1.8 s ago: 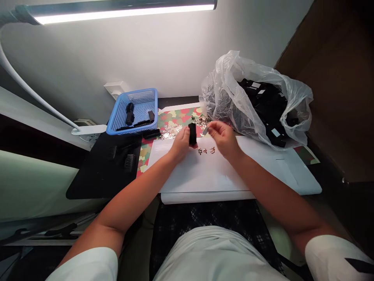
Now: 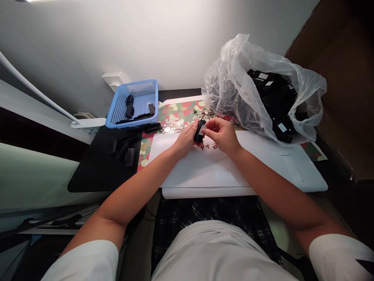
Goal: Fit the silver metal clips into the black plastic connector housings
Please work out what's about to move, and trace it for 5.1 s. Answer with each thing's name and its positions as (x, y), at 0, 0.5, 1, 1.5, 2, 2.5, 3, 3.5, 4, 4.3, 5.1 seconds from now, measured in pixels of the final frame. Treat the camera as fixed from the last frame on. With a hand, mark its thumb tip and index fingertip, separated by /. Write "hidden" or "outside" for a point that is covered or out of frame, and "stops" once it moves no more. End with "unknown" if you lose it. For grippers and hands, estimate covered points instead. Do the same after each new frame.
black plastic connector housing: (199, 131) (200, 131) (200, 131) (200, 131) (201, 131) (201, 131) (201, 135) (190, 123) (190, 127) (185, 125) (185, 128)
flat silver rectangular plate: (202, 131) (202, 130) (204, 129) (203, 130) (203, 130) (203, 130) (202, 135) (191, 123) hidden hidden (188, 128)
left hand: (200, 121)/(202, 129) (200, 121)/(203, 130) (201, 121)/(203, 130) (201, 121)/(204, 130) (201, 121)/(204, 129) (202, 121)/(203, 130) (205, 123)/(207, 132) (189, 112)/(191, 123) (195, 120)/(195, 124) (189, 115)/(192, 122) (188, 115)/(193, 127)
right hand: (201, 131)/(204, 129) (202, 129)/(205, 129) (205, 126)/(207, 129) (204, 126)/(206, 129) (203, 126)/(206, 129) (204, 127)/(206, 130) (200, 127)/(200, 124) (215, 148)/(213, 146) (213, 139)/(214, 144) (208, 134)/(202, 127) (205, 122)/(209, 121)

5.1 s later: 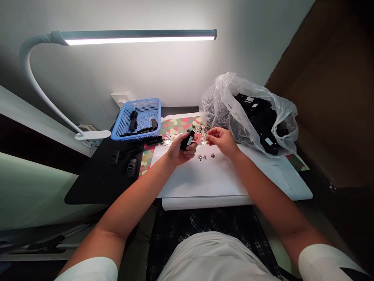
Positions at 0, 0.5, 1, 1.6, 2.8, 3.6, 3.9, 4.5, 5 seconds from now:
black plastic connector housing: (188, 140) (195, 138) (192, 137) (198, 142) (199, 143) (198, 143) (202, 147) (212, 148) (212, 151)
flat silver rectangular plate: (190, 140) hidden hidden hidden hidden hidden hidden (209, 149) (209, 154)
left hand: (190, 130)/(194, 140) (196, 131)/(194, 135) (201, 139)/(190, 136) (207, 150)/(202, 138) (207, 148)/(203, 141) (208, 149)/(203, 142) (209, 151)/(206, 144) (203, 143)/(203, 138) (204, 144)/(203, 147)
right hand: (205, 136)/(208, 135) (206, 140)/(209, 137) (202, 142)/(206, 142) (206, 142)/(208, 143) (204, 142)/(207, 141) (203, 145)/(203, 147) (203, 146)/(204, 148) (206, 140)/(205, 142) (202, 146)/(200, 149)

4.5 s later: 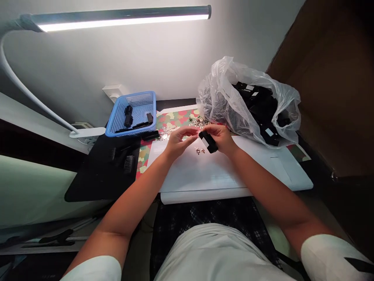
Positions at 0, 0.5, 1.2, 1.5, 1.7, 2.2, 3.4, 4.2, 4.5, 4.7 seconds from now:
black plastic connector housing: (208, 141) (208, 145) (195, 133) (194, 129) (191, 131) (199, 136) (202, 138) (220, 138) (210, 139) (200, 141)
flat silver rectangular plate: (205, 143) (206, 148) (197, 135) (194, 130) (192, 131) hidden hidden (218, 138) hidden hidden
left hand: (199, 137)/(199, 131) (199, 138)/(199, 141) (191, 130)/(190, 127) (191, 128)/(188, 130) (189, 124)/(189, 130) (196, 143)/(193, 146) (200, 145)/(198, 150) (208, 149)/(206, 131) (203, 141)/(204, 132) (202, 135)/(204, 134)
right hand: (201, 134)/(200, 136) (198, 140)/(196, 143) (214, 131)/(211, 129) (208, 127)/(209, 129) (204, 128)/(208, 127) (205, 127)/(207, 125) (206, 136)/(204, 133) (207, 129)/(209, 128) (204, 130)/(205, 129) (200, 131)/(200, 129)

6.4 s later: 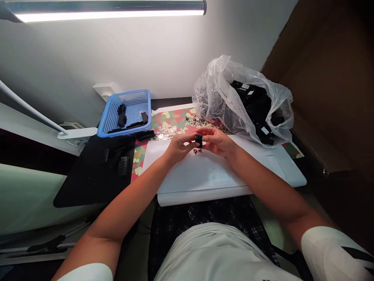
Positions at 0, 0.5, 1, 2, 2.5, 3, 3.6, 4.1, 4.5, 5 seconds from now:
black plastic connector housing: (199, 140) (196, 133) (198, 133) (206, 125) hidden hidden hidden hidden hidden hidden
black plastic connector housing: (105, 155) (105, 155) (105, 155) (105, 155) (105, 155) hidden hidden (194, 148) (195, 150) (198, 154)
left hand: (201, 144)/(202, 142) (198, 137)/(198, 127) (197, 136)/(194, 133) (189, 137)/(190, 126) (187, 134)/(190, 129) (137, 126)/(140, 125) (118, 134)/(116, 135) (193, 148)/(195, 151) (193, 151)/(194, 154) (195, 155)/(197, 157)
right hand: (200, 137)/(198, 132) (197, 132)/(190, 126) (193, 136)/(193, 130) (203, 126)/(204, 124) (231, 128)/(229, 118) (209, 153)/(211, 160) (271, 140)/(262, 138) (277, 145)/(277, 143) (274, 153)/(271, 145) (271, 144)/(268, 142)

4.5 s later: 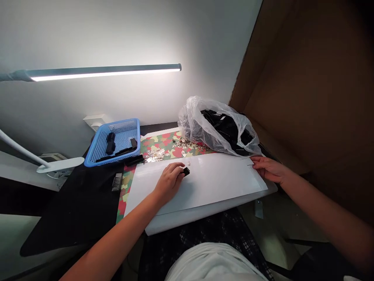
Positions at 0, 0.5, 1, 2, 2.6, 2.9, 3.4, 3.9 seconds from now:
black plastic connector housing: (185, 172) (187, 175) (171, 167) (171, 150) (178, 154) (183, 156) stops
flat silver rectangular plate: (250, 163) (248, 160) (238, 171) hidden (187, 159) stops
left hand: (182, 172)/(184, 175) (185, 176)/(187, 178) (169, 162)/(173, 164) (169, 145)/(173, 145) (177, 147)/(182, 149) (184, 149)/(186, 152) (188, 150)/(189, 154) (188, 150)/(189, 154)
right hand: (252, 167)/(248, 160) (248, 159)/(246, 157) (237, 170)/(233, 164) (188, 173)/(186, 169) (187, 157)/(189, 156) (188, 154)/(190, 154) (187, 155)/(190, 158) (187, 154)/(191, 158)

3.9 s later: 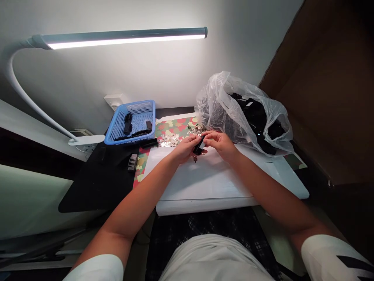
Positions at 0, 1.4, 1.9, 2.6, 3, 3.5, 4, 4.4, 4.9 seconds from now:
black plastic connector housing: (199, 144) (190, 136) (192, 137) (194, 138) (195, 138) (195, 139) (195, 138) (192, 137) (196, 136)
flat silver rectangular plate: (202, 144) (190, 136) (192, 137) (194, 139) (195, 139) (196, 140) (195, 138) (194, 136) hidden
small silver metal clip: hidden hidden hidden hidden hidden hidden (203, 149) (206, 137) (208, 132)
left hand: (204, 136)/(204, 141) (189, 131)/(194, 130) (193, 133)/(196, 130) (196, 135)/(198, 132) (197, 135)/(199, 132) (197, 136)/(199, 133) (202, 139)/(201, 131) (196, 132)/(200, 129) (205, 141)/(203, 130)
right hand: (202, 140)/(206, 145) (204, 154)/(201, 155) (200, 156)/(200, 153) (203, 160)/(201, 158) (205, 159)/(203, 162) (206, 165)/(204, 165) (203, 152)/(203, 150) (206, 139)/(208, 138) (209, 134)/(211, 133)

